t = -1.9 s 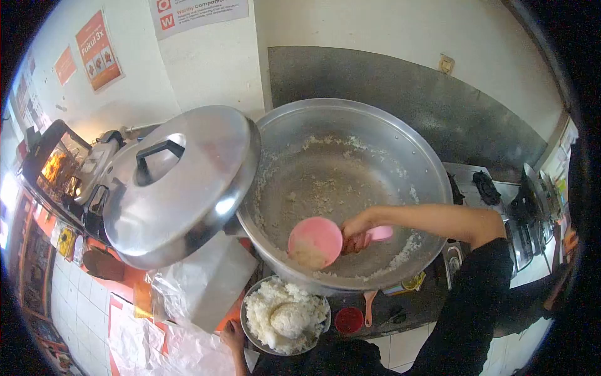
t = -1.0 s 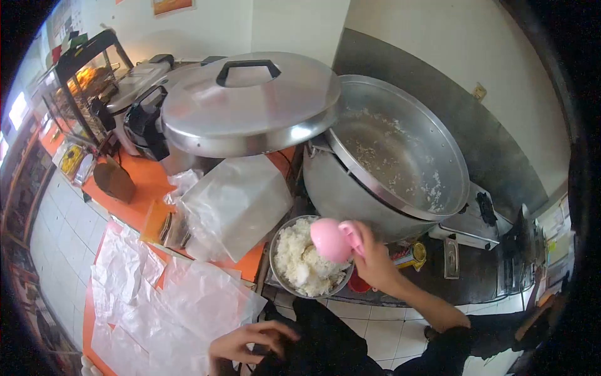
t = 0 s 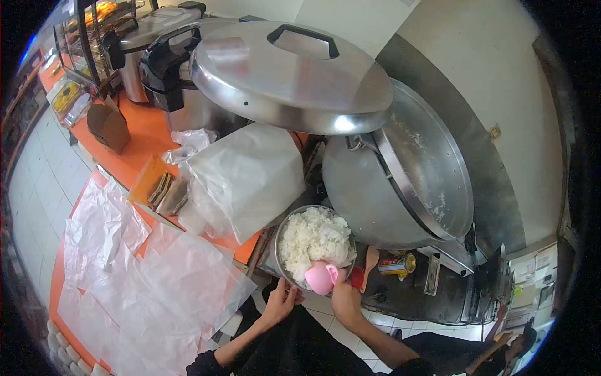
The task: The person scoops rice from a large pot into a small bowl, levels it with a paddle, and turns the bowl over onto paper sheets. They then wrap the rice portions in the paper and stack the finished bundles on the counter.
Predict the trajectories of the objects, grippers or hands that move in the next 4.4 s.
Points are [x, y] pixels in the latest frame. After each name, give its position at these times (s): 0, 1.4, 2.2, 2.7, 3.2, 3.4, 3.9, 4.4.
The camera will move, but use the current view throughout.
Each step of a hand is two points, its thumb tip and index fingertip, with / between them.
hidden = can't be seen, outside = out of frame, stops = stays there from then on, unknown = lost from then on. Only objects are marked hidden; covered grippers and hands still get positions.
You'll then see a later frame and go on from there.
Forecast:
pink plastic scoop: [322, 277] [359, 265] [403, 301] [406, 288] stops
small red bowl: [357, 277] [357, 277] [357, 277] [357, 279] [357, 303] [321, 302] [311, 287] [322, 280]
peach rice paddle: [370, 264] [370, 264] [370, 264] [370, 264] [376, 262] [378, 271] [357, 268] [352, 278]
left hand: [295, 285]/[293, 285] [287, 282]/[288, 284] [335, 303]/[334, 291] [358, 290]/[357, 267] [366, 313]/[345, 294] [336, 310]/[305, 297] [317, 301]/[305, 271] [329, 292]/[317, 261]
right hand: [337, 286]/[342, 278] [372, 276]/[381, 260] [400, 310]/[407, 303] [399, 296]/[411, 294] [361, 282]/[371, 267] [370, 287]/[378, 273] [357, 289]/[354, 279] [355, 295]/[348, 296]

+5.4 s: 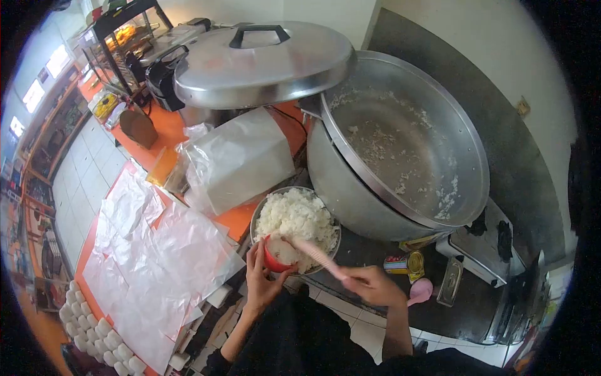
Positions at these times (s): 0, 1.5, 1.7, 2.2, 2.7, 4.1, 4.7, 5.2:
small red bowl: [280, 254] [279, 256] [275, 257] [275, 254] [285, 246] [165, 320] [122, 348] [123, 358]
peach rice paddle: [317, 257] [301, 247] [285, 256] [293, 252] [310, 255] [175, 304] [130, 342] [123, 295]
molded rice portion: hidden hidden hidden hidden [285, 243] [167, 317] [122, 347] [122, 356]
left hand: [293, 270]/[265, 236] [289, 269]/[267, 237] [289, 268]/[264, 239] [295, 267]/[266, 242] [301, 251]/[270, 245] [189, 318]/[140, 316] [139, 347]/[108, 346] [127, 367]/[118, 353]
right hand: [345, 282]/[337, 269] [316, 263]/[312, 255] [300, 275]/[295, 266] [312, 277]/[306, 262] [319, 286]/[315, 266] [203, 327]/[189, 310] [153, 351]/[139, 343] [135, 315]/[133, 303]

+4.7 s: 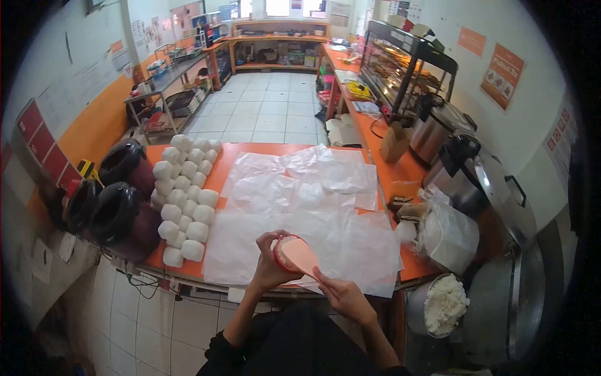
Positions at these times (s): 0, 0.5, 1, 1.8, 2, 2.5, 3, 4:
small red bowl: [289, 254] [223, 244] [239, 242] [243, 238] [241, 236] [245, 236] [199, 198] [452, 280]
peach rice paddle: [304, 259] [339, 227] [344, 242] [397, 272] [415, 278] [413, 275] [405, 270] [457, 321]
molded rice portion: [285, 252] [223, 242] hidden hidden hidden hidden [239, 242] [239, 242]
left hand: [307, 271]/[276, 235] [219, 254]/[218, 234] [248, 249]/[233, 234] [253, 245]/[239, 229] [251, 245]/[237, 228] [254, 244]/[240, 227] [210, 208]/[191, 192] [445, 293]/[460, 274]
right hand: [323, 287]/[318, 269] [343, 251]/[340, 240] [349, 261]/[346, 254] [397, 290]/[393, 282] [415, 295]/[411, 287] [414, 291]/[409, 284] [409, 287]/[403, 280] [456, 332]/[450, 329]

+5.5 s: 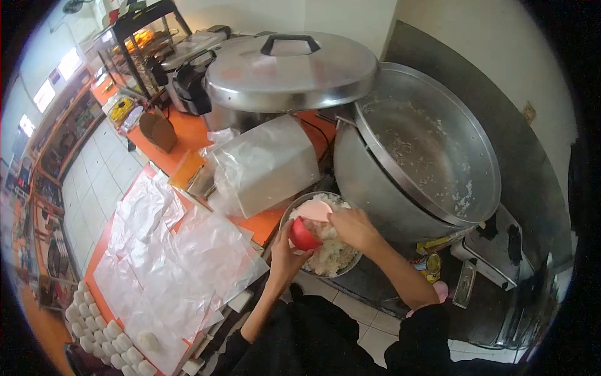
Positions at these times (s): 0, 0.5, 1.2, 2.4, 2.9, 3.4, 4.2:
peach rice paddle: [316, 211] [319, 205] [326, 226] [323, 239] [342, 232] [326, 248] [326, 252]
left hand: [314, 252]/[292, 222] [314, 250]/[289, 221] [314, 249]/[291, 219] [316, 252]/[307, 217] [314, 255]/[300, 222] stops
right hand: [331, 227]/[334, 224] [334, 220]/[333, 214] [340, 239]/[342, 234] [330, 264]/[327, 258] [350, 253]/[347, 251] [340, 269]/[337, 267] [339, 279]/[336, 264]

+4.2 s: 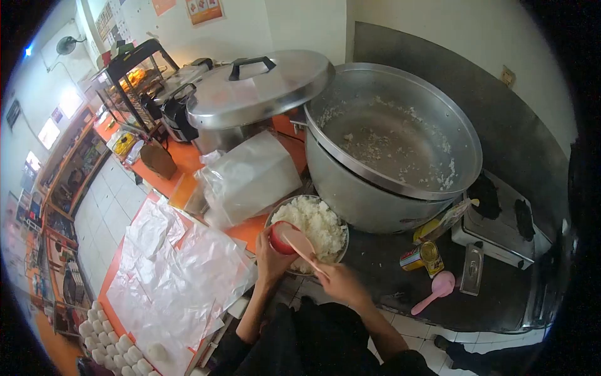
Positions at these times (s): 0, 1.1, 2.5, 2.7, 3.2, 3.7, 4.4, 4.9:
small red bowl: [283, 238] [172, 302] [197, 283] [225, 262] [286, 240] [297, 240] [285, 239] [289, 236]
peach rice paddle: [301, 246] [165, 280] [230, 262] [299, 261] [332, 256] [317, 247] [333, 223] [325, 231]
molded rice portion: [285, 234] [175, 303] [177, 310] stops
left hand: [300, 248]/[274, 225] [197, 334]/[184, 330] [202, 302]/[188, 270] [234, 281]/[219, 247] [292, 259]/[291, 221] [302, 259]/[299, 222] [297, 256]/[277, 223] [299, 252]/[281, 218]
right hand: [316, 272]/[313, 258] [167, 292]/[172, 299] [231, 289]/[233, 287] [299, 288]/[305, 273] [337, 269]/[335, 266] [318, 269]/[320, 262] [344, 249]/[342, 242] [334, 241]/[331, 248]

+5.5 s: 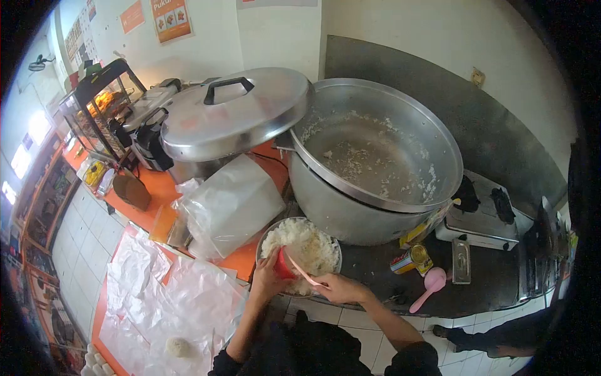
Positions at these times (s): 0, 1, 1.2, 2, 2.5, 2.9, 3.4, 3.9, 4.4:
small red bowl: [284, 264] [285, 267] [285, 266] [287, 268] [287, 270] [281, 270] [238, 307] [200, 295] [200, 305]
peach rice paddle: [301, 270] [303, 273] [299, 268] [308, 260] [307, 274] [311, 264] [232, 271] [203, 269] [184, 296]
molded rice portion: hidden [290, 263] [289, 263] [291, 265] [291, 268] [284, 267] [237, 306] [198, 298] hidden
left hand: [293, 280]/[277, 246] [294, 281]/[275, 258] [293, 281]/[277, 257] [292, 283]/[276, 258] [297, 282]/[275, 254] [291, 284]/[266, 255] [252, 327]/[202, 295] [147, 374]/[152, 350] outside/[142, 370]
right hand: [313, 288]/[313, 287] [309, 293]/[305, 286] [305, 290]/[302, 285] [328, 272]/[319, 270] [326, 292]/[321, 284] [320, 292]/[319, 274] [256, 286]/[229, 297] [196, 290]/[203, 288] [205, 312]/[193, 293]

